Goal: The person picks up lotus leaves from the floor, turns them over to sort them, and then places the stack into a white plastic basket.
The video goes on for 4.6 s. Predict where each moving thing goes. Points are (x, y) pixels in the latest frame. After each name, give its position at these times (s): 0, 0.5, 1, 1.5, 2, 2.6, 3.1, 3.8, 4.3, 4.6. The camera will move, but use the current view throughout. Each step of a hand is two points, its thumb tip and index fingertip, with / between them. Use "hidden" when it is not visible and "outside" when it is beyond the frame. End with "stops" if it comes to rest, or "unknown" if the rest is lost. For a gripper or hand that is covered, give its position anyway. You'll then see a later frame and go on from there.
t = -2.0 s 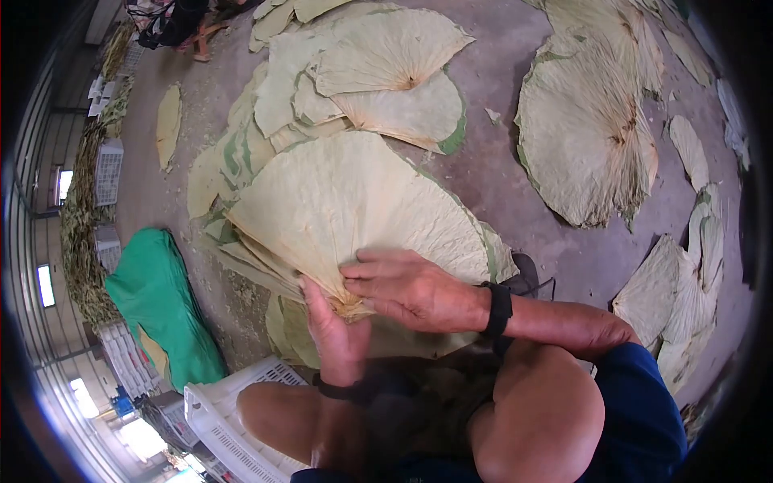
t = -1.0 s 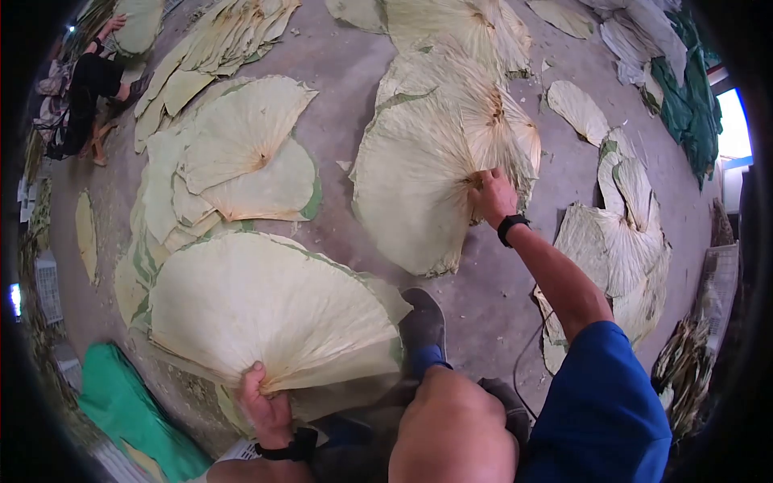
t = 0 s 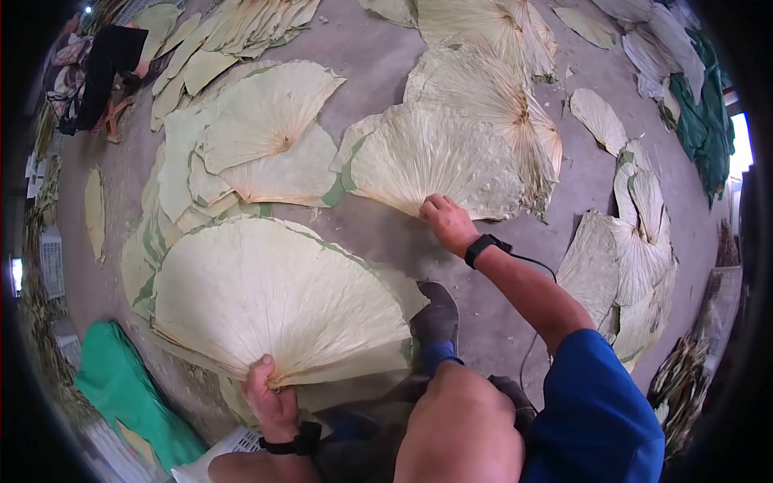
stack of dried lotus leaves: (278, 302) (274, 294) (259, 316) (269, 305) (268, 312) (255, 326) (247, 319) (288, 298) (286, 298) (275, 289)
pale lotus leaf with green corner: (417, 163) (409, 160) (266, 272) (266, 289) (266, 297) hidden hidden hidden hidden hidden
ragged pale lotus leaf: (447, 159) (371, 200) (355, 209) (355, 209) (386, 188) (238, 291) (210, 185) (236, 141) stops
pale fan-shaped lotus leaf: (471, 91) (471, 91) (471, 91) (471, 91) (471, 91) (471, 91) (471, 91) (447, 169) (429, 192) (292, 231)
left hand: (265, 359)/(253, 338) (271, 353)/(267, 333) (270, 353)/(267, 331) (265, 350)/(272, 342) (255, 360)/(256, 361) (263, 360)/(255, 345) (244, 366)/(243, 364) (271, 359)/(266, 347) (270, 354)/(269, 345) (273, 351)/(278, 350)
right hand: (426, 224)/(428, 215) (421, 216)/(413, 195) (306, 361)/(284, 347) (297, 372)/(274, 357) (360, 242)/(354, 212) (306, 356)/(274, 346) (249, 229)/(235, 224) (449, 245)/(443, 232) (487, 188)/(488, 176) (384, 274)/(362, 258)

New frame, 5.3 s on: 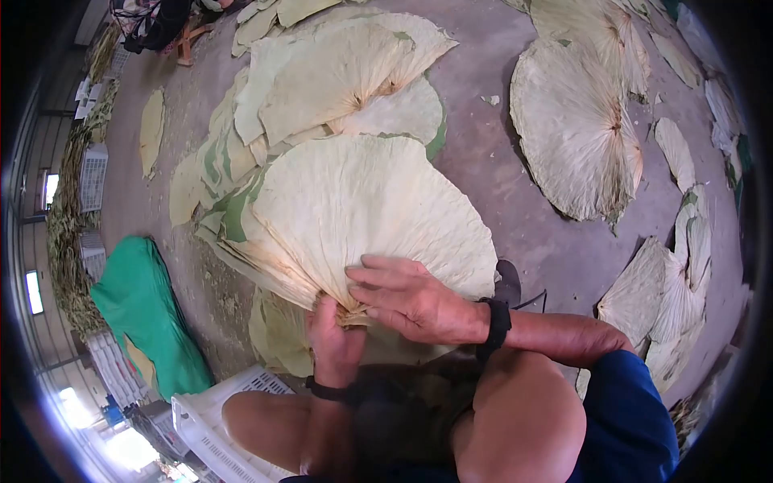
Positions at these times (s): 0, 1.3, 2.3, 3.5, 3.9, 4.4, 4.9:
stack of dried lotus leaves: (356, 235) (398, 244) (386, 249) (365, 251) (373, 245) (375, 249) (363, 244)
pale fan-shaped lotus leaf: (368, 211) (443, 227) (424, 233) hidden hidden hidden hidden
cream folded lotus leaf: (570, 130) (537, 181) (491, 169) (363, 66) (363, 66) (363, 66) hidden
lotus leaf with green patch: hidden hidden (537, 128) (513, 162) (504, 166) (453, 44) (359, 61)
left hand: (328, 288)/(336, 267) (359, 296)/(355, 278) (349, 299)/(345, 285) (332, 310)/(317, 284) (339, 305)/(326, 282) (348, 305)/(334, 278) (339, 303)/(326, 277)
right hand: (376, 315)/(359, 292) (589, 189)/(598, 170) (547, 228)/(544, 220) (562, 162)/(571, 149) (566, 171)/(571, 160) (457, 102)/(437, 86) (513, 152)/(510, 129)

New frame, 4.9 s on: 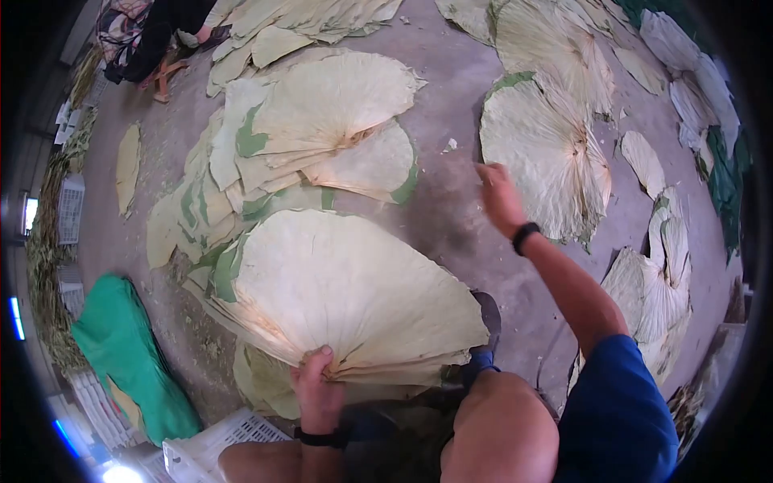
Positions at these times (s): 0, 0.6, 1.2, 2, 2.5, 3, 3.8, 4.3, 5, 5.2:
stack of dried lotus leaves: (344, 293) (361, 296) (363, 284) (333, 276) (339, 285) (369, 282) (372, 279) (347, 277) (351, 277) (367, 284)
lotus leaf with thin green rim: (537, 157) (516, 190) (523, 176) (345, 264) (353, 277) (411, 271) (414, 265) hidden hidden hidden
green-edged lotus leaf: hidden (541, 158) (541, 158) (541, 158) (541, 158) (519, 160) (493, 185) (357, 250) (355, 259) (378, 276)
left hand: (326, 351)/(310, 327) (332, 350)/(319, 327) (340, 339)/(339, 337) (323, 340)/(329, 325) (327, 338)/(332, 328) (341, 342)/(338, 324) (346, 336)/(347, 329) (336, 346)/(338, 327) (336, 340)/(339, 332) (341, 341)/(343, 340)
right hand: (483, 189)/(479, 167) (561, 206)/(571, 190) (515, 229)/(516, 211) (366, 355)/(346, 336) (365, 364)/(344, 344) (526, 234)/(527, 222) (523, 215)/(526, 201) (390, 360)/(375, 340) (387, 361)/(368, 340) (519, 209)/(526, 195)

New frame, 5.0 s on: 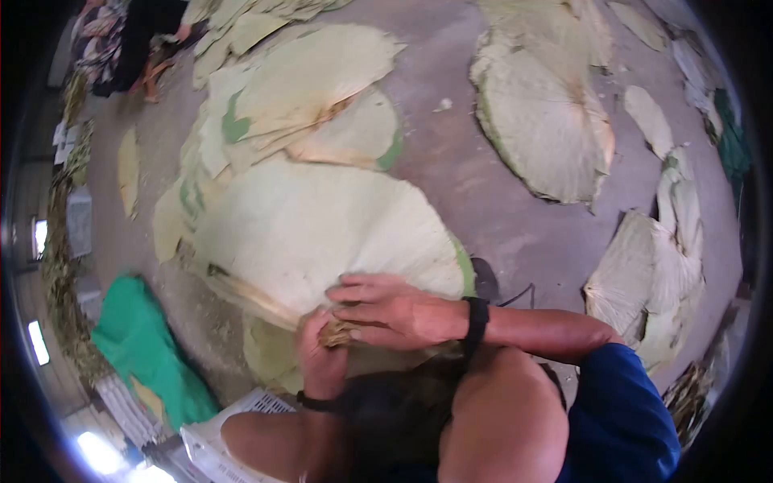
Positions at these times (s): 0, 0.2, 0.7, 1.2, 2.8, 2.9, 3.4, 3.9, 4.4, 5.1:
stack of dried lotus leaves: (326, 248) (346, 254) (351, 255) (349, 249) (343, 249) (340, 248) (336, 250) (344, 252) (341, 253) (308, 273)
green-edged lotus leaf: (326, 229) (353, 245) (359, 244) (348, 236) hidden hidden hidden hidden hidden hidden
wrinkled pale lotus leaf: (541, 118) (541, 118) (515, 180) (483, 127) (355, 226) (353, 226) (357, 232) (365, 234) (358, 236) hidden
torn wrinkled lotus leaf: hidden hidden (546, 107) (546, 107) (546, 107) (539, 103) (515, 153) (506, 143) (505, 139) (446, 187)
left hand: (317, 312)/(320, 304) (321, 312)/(324, 312) (327, 311)/(328, 305) (337, 312)/(340, 313) (309, 311)/(315, 310) (308, 311)/(313, 310) (306, 315)/(309, 312) (309, 313)/(309, 302) (308, 316)/(309, 300) (287, 329)/(280, 313)
right hand: (363, 333)/(342, 311) (511, 167)/(518, 152) (553, 178)/(559, 162) (501, 219)/(496, 197) (510, 175)/(514, 157) (526, 176)/(529, 159) (539, 206)/(541, 196) (555, 164)/(570, 144) (552, 146)/(558, 138) (428, 261)/(421, 249)

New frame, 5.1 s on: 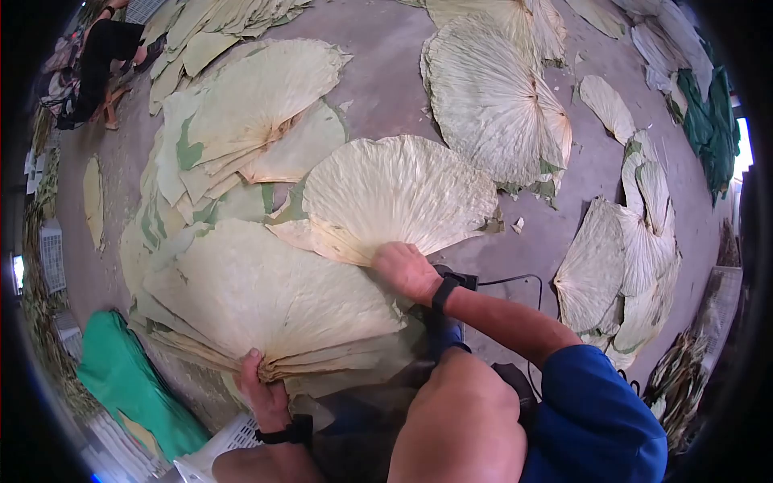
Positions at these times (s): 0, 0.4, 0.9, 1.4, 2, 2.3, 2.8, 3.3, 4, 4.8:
stack of dried lotus leaves: (268, 297) (264, 303) (205, 363) (180, 441) outside outside outside (174, 421) (223, 332) (282, 251)
torn wrinkled lotus leaf: (393, 199) (396, 197) (357, 45) hidden hidden hidden hidden (689, 173) (627, 267) (627, 267)
lotus leaf with green band: (489, 103) (489, 103) (489, 103) (489, 103) (489, 103) (489, 103) (489, 103) (489, 102) (490, 102) (426, 153)
left hand: (253, 355)/(245, 339) (249, 362)/(237, 343) (217, 448)/(223, 451) outside outside outside outside outside/(196, 469) (226, 440)/(214, 420) (249, 327)/(254, 330)
right hand: (387, 273)/(378, 262) (384, 263)/(376, 251) (540, 111)/(521, 88) unknown

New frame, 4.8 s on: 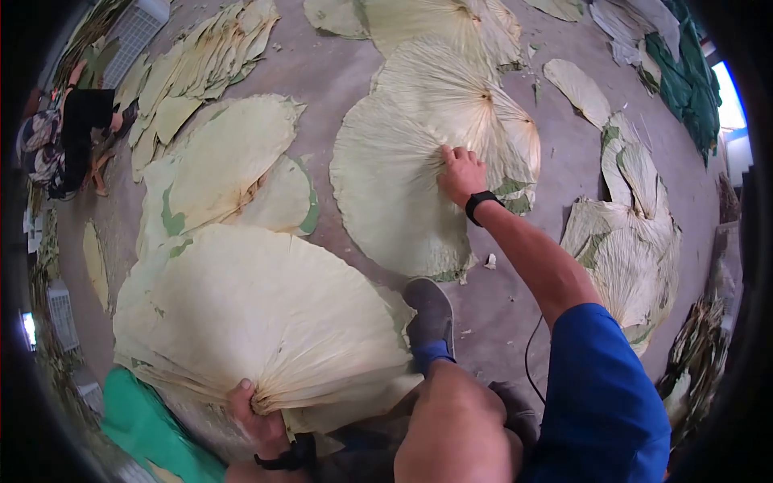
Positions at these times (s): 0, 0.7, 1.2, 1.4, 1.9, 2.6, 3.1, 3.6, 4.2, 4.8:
stack of dried lotus leaves: (260, 316) (247, 331) (230, 361) (242, 364) (245, 342) (275, 326) (276, 325) (251, 333) (239, 341) (278, 323)
lotus leaf with green band: (396, 187) (259, 289) (265, 275) (255, 230) (232, 160) stops
ribbed lotus leaf with green border: (465, 103) (465, 103) (465, 103) (465, 103) (465, 103) (409, 178) (407, 179) (237, 316) (222, 326) (277, 314)
left hand: (241, 385)/(246, 387) (253, 384)/(250, 363) (245, 393)/(249, 393) (230, 400)/(232, 401) (238, 400)/(240, 397) (250, 386)/(258, 378) (254, 387)/(259, 379) (259, 386)/(254, 372) (254, 387)/(245, 365) (256, 388)/(261, 378)
right hand: (447, 171)/(444, 150) (302, 400)/(279, 389) (299, 373)/(269, 364) (290, 318)/(257, 316) (302, 209)/(284, 196) (471, 183)/(483, 160) (463, 191)/(467, 179) (296, 398)/(271, 383) (282, 407)/(261, 393) (409, 227)/(408, 206)

